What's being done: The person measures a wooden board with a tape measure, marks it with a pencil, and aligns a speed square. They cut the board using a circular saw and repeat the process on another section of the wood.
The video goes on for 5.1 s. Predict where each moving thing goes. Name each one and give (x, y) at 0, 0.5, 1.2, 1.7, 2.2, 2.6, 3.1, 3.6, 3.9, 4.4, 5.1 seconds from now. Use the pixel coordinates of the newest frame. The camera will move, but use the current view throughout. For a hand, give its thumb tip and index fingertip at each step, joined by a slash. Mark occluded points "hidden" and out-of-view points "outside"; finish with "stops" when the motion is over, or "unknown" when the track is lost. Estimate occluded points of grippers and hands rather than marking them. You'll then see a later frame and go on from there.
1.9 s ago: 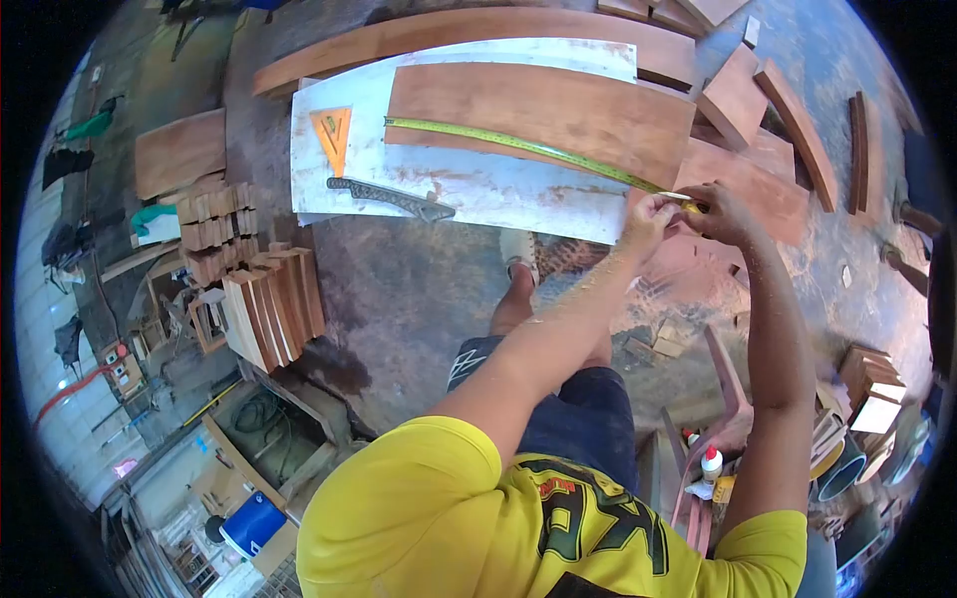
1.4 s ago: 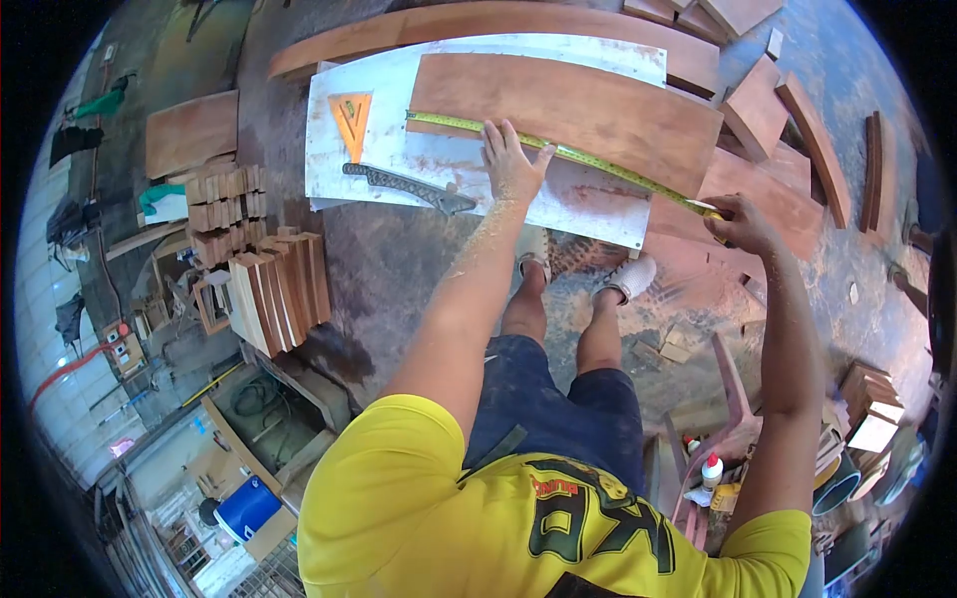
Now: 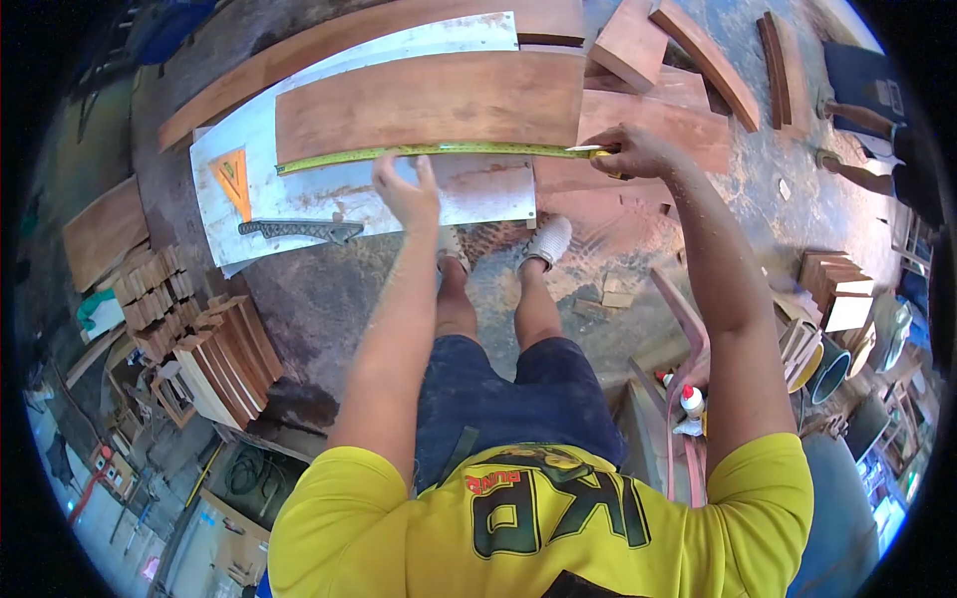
yellow tape measure: (604, 158) (604, 159) (607, 163) (592, 164) (587, 165) (587, 165) (587, 164) (605, 162) (606, 164) (551, 248) (353, 210)
wooden pencil: (585, 148) (585, 148) (605, 152) (619, 156) (612, 158) (611, 158) (610, 157) (636, 140) (625, 171) (569, 238) (355, 229)
left hand: (430, 158)/(392, 154) (578, 152)/(588, 152) (576, 150)/(589, 147) (577, 151)/(588, 150) (577, 152)/(588, 150) (578, 153)/(590, 150) (576, 152)/(588, 151) (578, 150)/(590, 152) (577, 151)/(591, 155) (468, 206)/(486, 206) (258, 206)/(241, 204)
right hand: (598, 162)/(586, 149) (596, 162)/(585, 151) (623, 111)/(601, 95) (581, 158)/(584, 153) (582, 161)/(588, 155) (581, 161)/(588, 156) (581, 159)/(587, 155) (591, 134)/(593, 135) (593, 172)/(604, 143) (541, 248)/(543, 241) (348, 222)/(350, 191)

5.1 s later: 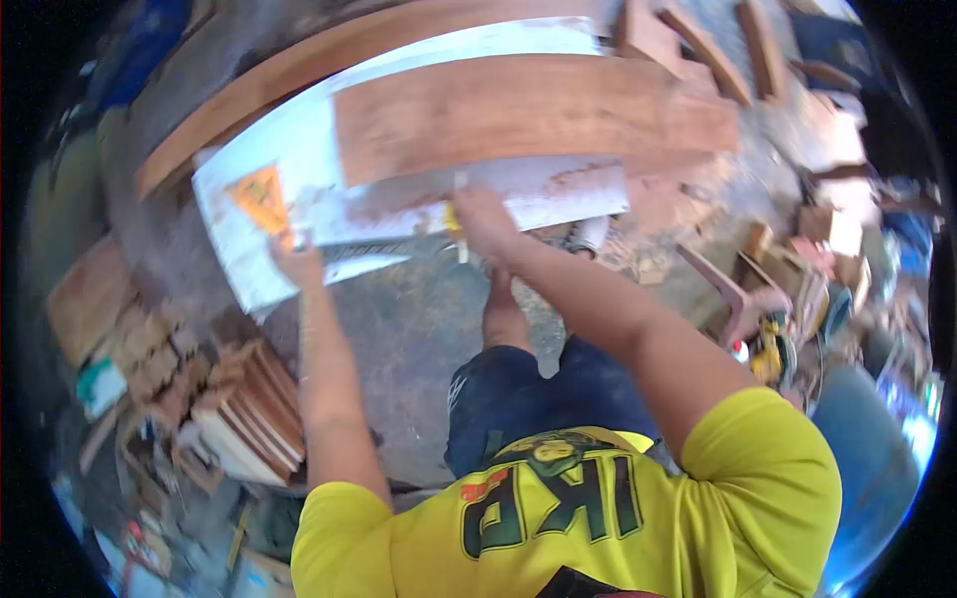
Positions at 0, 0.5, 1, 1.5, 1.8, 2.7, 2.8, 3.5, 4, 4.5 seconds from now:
yellow tape measure: (455, 218) (452, 192) stops
wooden pencil: (462, 239) (609, 242) (662, 192) (668, 186) (669, 189) (669, 187) (668, 187) (694, 190) (690, 184) (691, 143)
orange speed square: (263, 200) (284, 159) (661, 133) (671, 127) (669, 126) (662, 125) (660, 125) (651, 122) stops
left hand: (307, 229)/(284, 229) (289, 209)/(282, 219) (588, 172)/(589, 163) (603, 160)/(603, 145) (604, 159)/(602, 144) (604, 158)/(604, 144) (605, 159)/(605, 144) (602, 160)/(622, 132) stops
right hand: (451, 232)/(450, 197) (594, 205)/(592, 200) (649, 162)/(636, 158) (659, 154)/(649, 158) (663, 154)/(652, 158) (661, 154)/(651, 158) (659, 156)/(649, 158) (684, 165)/(678, 163) (678, 150)/(673, 152) (682, 114)/(677, 115)

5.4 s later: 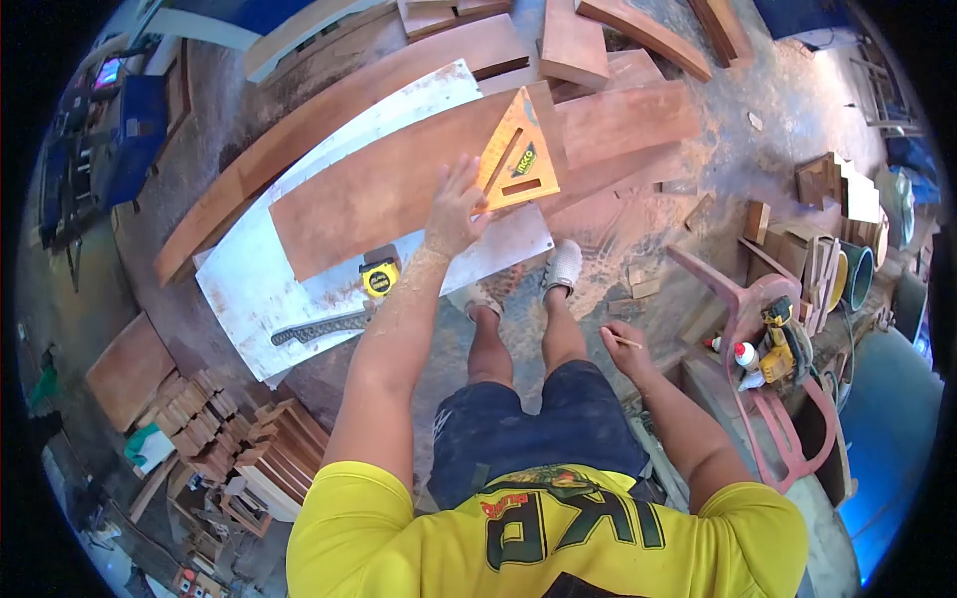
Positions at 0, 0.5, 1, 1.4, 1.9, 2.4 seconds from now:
wooden pencil: (625, 341) (456, 279) hidden hidden hidden hidden
orange speed square: (519, 157) (446, 190) (446, 190) hidden hidden hidden
left hand: (489, 214)/(480, 201) (381, 301)/(363, 281) (470, 524)/(470, 520) (495, 522)/(498, 515) (457, 566)/(460, 560) (482, 552)/(490, 547)
right hand: (603, 332)/(604, 328) (447, 287)/(453, 280) (434, 273)/(421, 257) (363, 370)/(354, 350) (327, 478)/(323, 469) (301, 504)/(298, 501)

